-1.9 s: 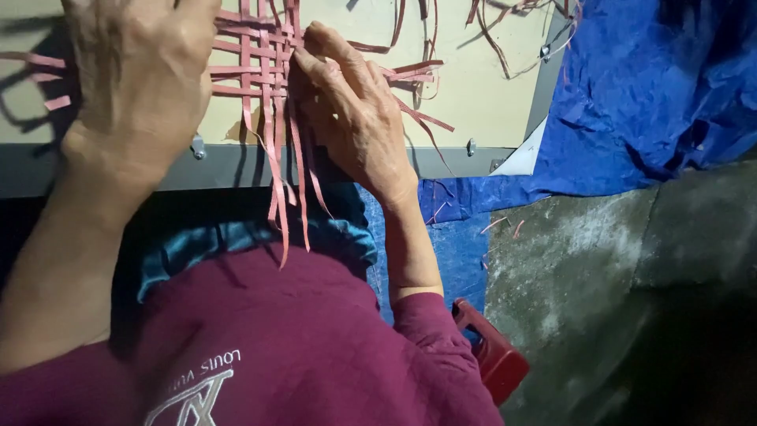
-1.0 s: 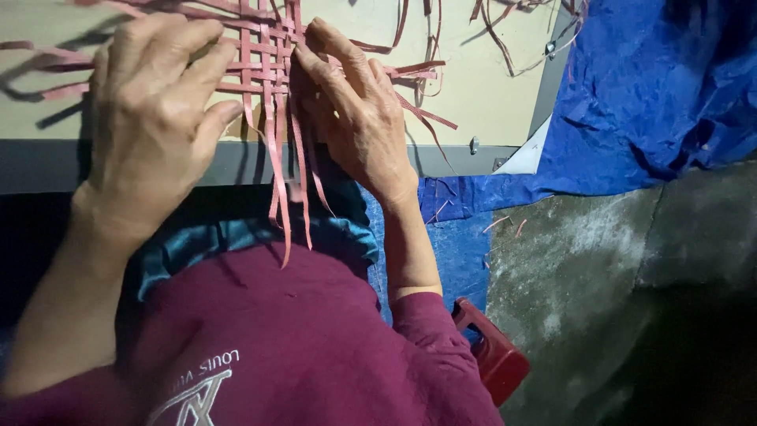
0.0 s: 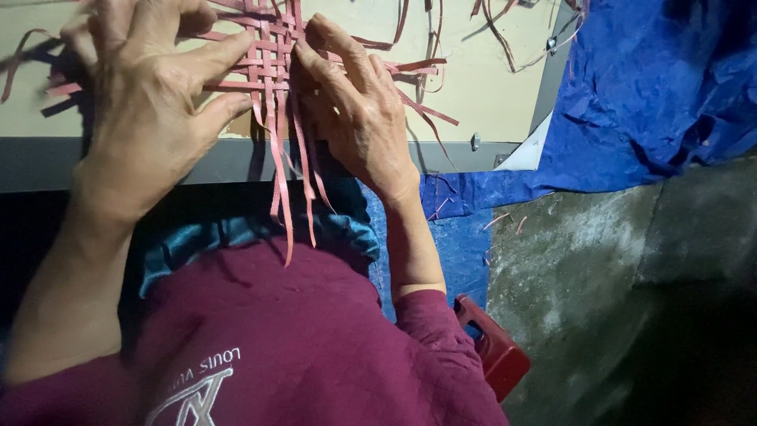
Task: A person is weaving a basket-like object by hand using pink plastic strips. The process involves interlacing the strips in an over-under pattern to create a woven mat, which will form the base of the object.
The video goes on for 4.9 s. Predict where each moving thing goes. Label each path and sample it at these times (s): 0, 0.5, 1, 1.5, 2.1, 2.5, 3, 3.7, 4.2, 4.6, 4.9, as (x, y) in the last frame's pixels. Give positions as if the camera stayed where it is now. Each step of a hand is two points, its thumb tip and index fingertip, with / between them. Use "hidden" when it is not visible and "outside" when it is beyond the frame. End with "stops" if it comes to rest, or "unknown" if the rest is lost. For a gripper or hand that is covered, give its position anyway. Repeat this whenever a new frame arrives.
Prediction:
left hand: (257, 94)/(254, 37) (230, 39)/(249, 27) (249, 56)/(252, 2) (242, 41)/(256, 7) (227, 50)/outside (233, 51)/outside (287, 119)/(261, 5) (287, 152)/(291, 34) (281, 149)/(278, 22) (290, 146)/outside (282, 138)/(224, 7)
right hand: (309, 81)/(299, 44) (314, 81)/(300, 45) (323, 73)/(291, 28) (322, 74)/(295, 19) (320, 80)/(300, 9) (314, 73)/(300, 12) (321, 75)/(305, 15) (355, 73)/(370, 16) (342, 113)/(343, 63) (313, 90)/(325, 23) (319, 80)/(329, 18)

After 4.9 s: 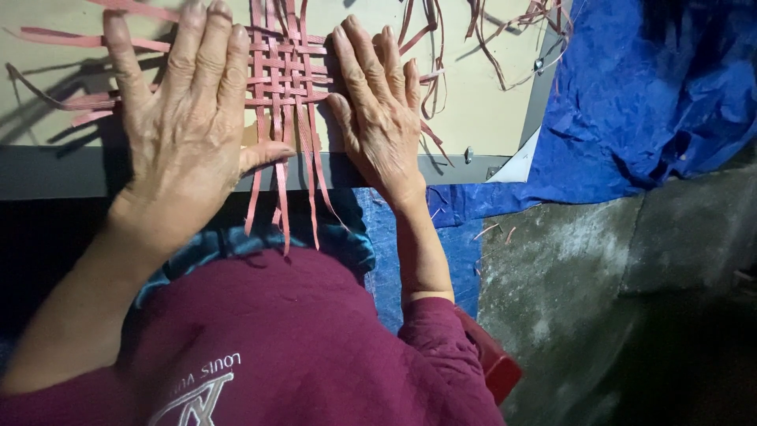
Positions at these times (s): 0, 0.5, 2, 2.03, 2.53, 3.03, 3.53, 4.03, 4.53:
single pink plastic strip: hidden hidden hidden hidden hidden hidden (88, 220) (127, 133) (148, 85)
left hand: (292, 149)/(242, 26) (289, 153)/(252, 25) (327, 155)/(270, 24) (329, 156)/(266, 24) (288, 156)/(228, 34) (269, 119)/(221, 27) (280, 43)/(275, 42) (266, 26)/(274, 7) (289, 93)/(278, 9)

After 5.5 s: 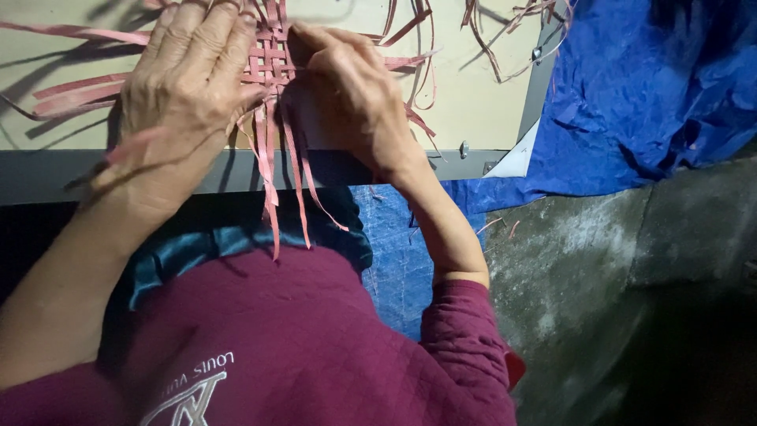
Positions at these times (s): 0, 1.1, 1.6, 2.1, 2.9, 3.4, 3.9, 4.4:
woven mat of pink strips: (264, 57) (251, 57) (246, 50) (248, 54) (240, 46) stops
single pink plastic strip: (136, 144) hidden (218, 18) (218, 14) outside (244, 3) (257, 9) (265, 29)
left hand: (276, 89)/(244, 17) (248, 82)/outside (247, 64)/outside (248, 70)/outside outside outside (251, 0)/outside outside

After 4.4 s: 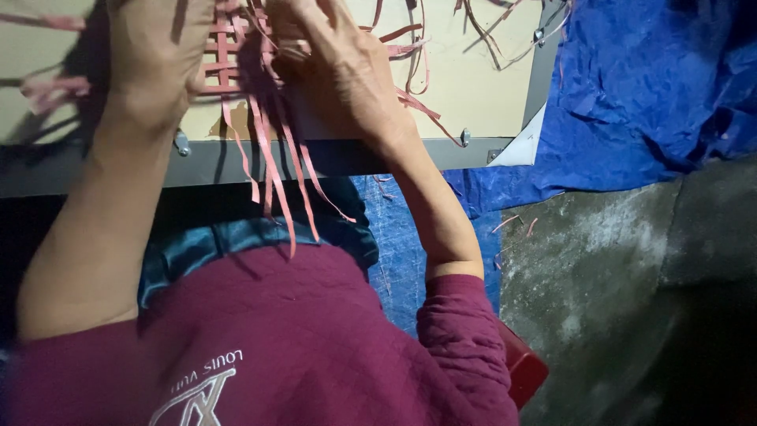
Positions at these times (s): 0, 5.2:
right hand: (267, 60)/(278, 4) (345, 20)/outside

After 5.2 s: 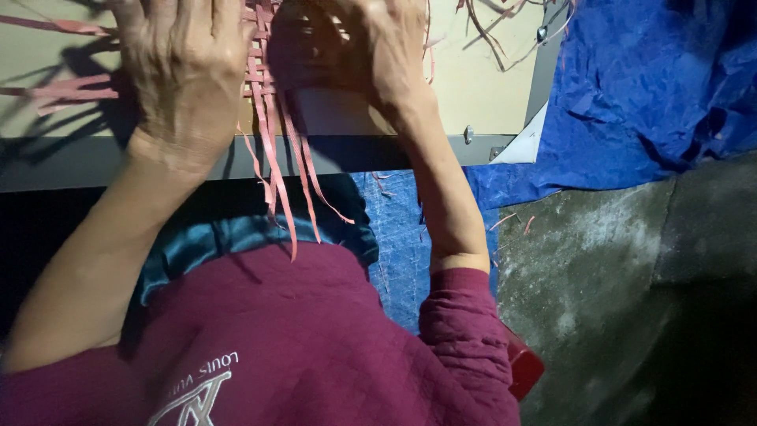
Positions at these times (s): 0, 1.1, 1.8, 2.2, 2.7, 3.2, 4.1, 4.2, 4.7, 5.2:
woven mat of pink strips: (255, 53) (263, 62) (263, 60) (261, 65) (261, 67) (254, 67) (258, 70) (259, 67) (252, 66) (250, 66)
right hand: (348, 16)/outside (299, 39)/(288, 28) (300, 43)/(278, 5) (295, 54)/(282, 12) (290, 61)/(282, 17) (290, 52)/(275, 28) (285, 60)/(263, 16) (281, 49)/(263, 6) (279, 64)/(280, 26) (291, 73)/(281, 33)

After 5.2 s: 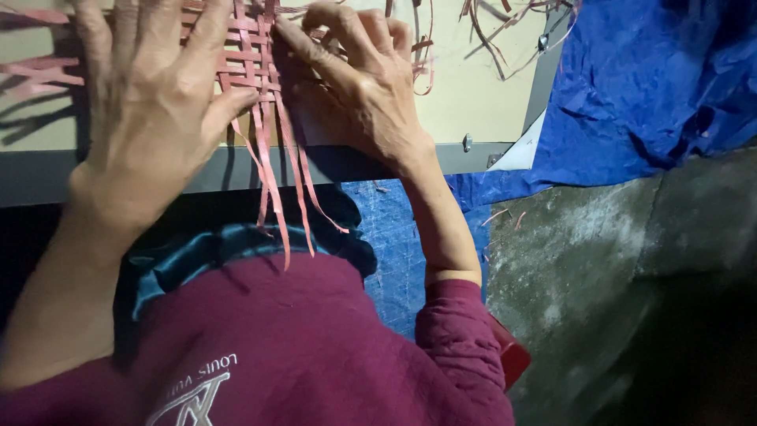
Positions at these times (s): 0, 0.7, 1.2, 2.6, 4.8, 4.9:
left hand: (251, 85)/outside (235, 106)/outside (241, 101)/(226, 0) (243, 100)/outside unknown
right hand: (291, 64)/(282, 22) (300, 67)/(279, 23) (289, 69)/(284, 23) (301, 70)/(271, 12) (280, 70)/(265, 32) (287, 66)/(281, 17)

